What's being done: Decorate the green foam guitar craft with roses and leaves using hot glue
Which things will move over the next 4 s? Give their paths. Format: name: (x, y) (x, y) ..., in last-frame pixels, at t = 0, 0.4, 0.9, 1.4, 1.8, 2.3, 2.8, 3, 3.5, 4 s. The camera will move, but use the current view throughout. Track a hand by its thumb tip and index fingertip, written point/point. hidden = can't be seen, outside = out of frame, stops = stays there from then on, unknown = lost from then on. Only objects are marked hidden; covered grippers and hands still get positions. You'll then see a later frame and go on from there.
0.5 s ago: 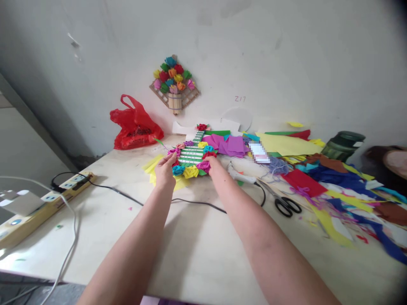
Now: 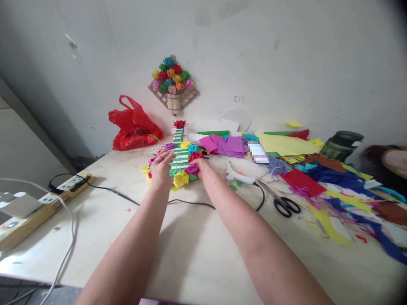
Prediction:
green foam guitar with roses: (181, 160) (173, 162) stops
green leaf on thin stem: (161, 141) (163, 139) (169, 138) (172, 133) (171, 133) (172, 133) (173, 134) (176, 135) (191, 135) (207, 145)
yellow and black pen-like tool: hidden hidden (196, 149) (196, 149) (196, 149) (204, 139) (202, 149) (205, 152) stops
pink crepe paper piece: (212, 143) (212, 143) (212, 143) (212, 143) (212, 139) (217, 137) (215, 138) (215, 139) (217, 142) (217, 142)

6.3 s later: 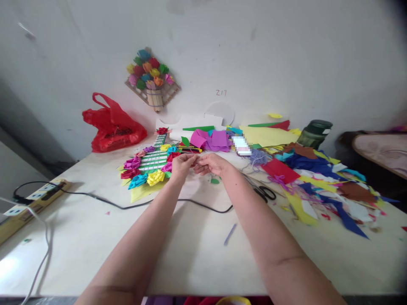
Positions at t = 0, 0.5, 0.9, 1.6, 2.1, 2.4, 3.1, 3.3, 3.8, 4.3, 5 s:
green leaf on thin stem: (185, 141) (192, 146) (181, 143) (183, 139) stops

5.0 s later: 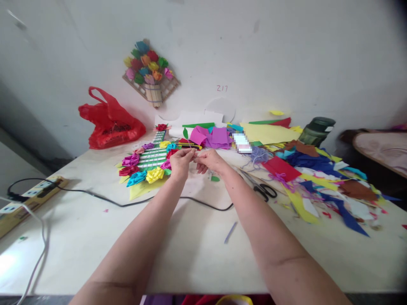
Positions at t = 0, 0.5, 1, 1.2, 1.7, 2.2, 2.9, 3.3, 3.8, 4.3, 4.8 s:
green leaf on thin stem: (186, 134) (189, 135) (189, 134) (191, 133) (188, 134) (201, 132) (206, 137) (207, 137) (187, 145) stops
left hand: (196, 150)/(195, 150) (197, 150)/(197, 151) (200, 153)/(198, 157) (200, 154)/(200, 156) (196, 151)/(193, 157) (199, 150)/(196, 154) (199, 159)/(198, 159) (160, 145)/(158, 146) (187, 149)/(187, 146) (187, 153)/(187, 151) (188, 153)/(187, 149)
right hand: (194, 161)/(195, 165) (192, 161)/(197, 165) (193, 160)/(197, 164) (195, 161)/(197, 165) (194, 160)/(195, 166) (199, 151)/(197, 152) (196, 152)/(196, 154) (196, 151)/(195, 152) (183, 167)/(186, 169) (185, 171)/(189, 174) (186, 172)/(189, 173)

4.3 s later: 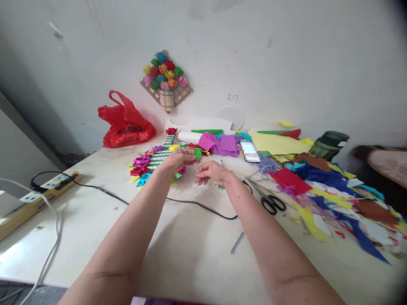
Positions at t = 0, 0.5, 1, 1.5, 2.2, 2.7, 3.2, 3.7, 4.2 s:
left hand: (198, 158)/(197, 156) (198, 158)/(198, 154) (198, 158)/(198, 153) (202, 153)/(201, 153) (204, 152)/(202, 153) (207, 153)/(205, 154) (204, 152)/(202, 154) (204, 151)/(199, 158) (200, 150)/(196, 159)
right hand: (195, 176)/(197, 179) (195, 176)/(198, 178) (197, 174)/(198, 177) (200, 159)/(199, 162) (204, 157)/(206, 162) (205, 159)/(205, 161) (200, 158)/(201, 162) (201, 160)/(201, 163) (198, 161)/(198, 165)

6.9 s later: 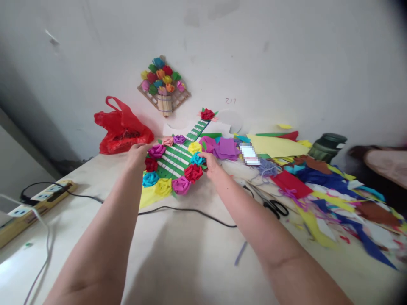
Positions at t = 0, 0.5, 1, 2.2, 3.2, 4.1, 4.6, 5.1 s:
green foam guitar with roses: (178, 158) (198, 161) (191, 164) (191, 154) stops
green leaf on thin stem: hidden (222, 161) (216, 160) hidden (232, 152) hidden hidden (235, 165)
right hand: (200, 154)/(201, 157) (209, 163)/(210, 164) (203, 168)/(207, 166) (200, 167)/(205, 163) (225, 154)/(217, 160) (219, 155)/(218, 158) stops

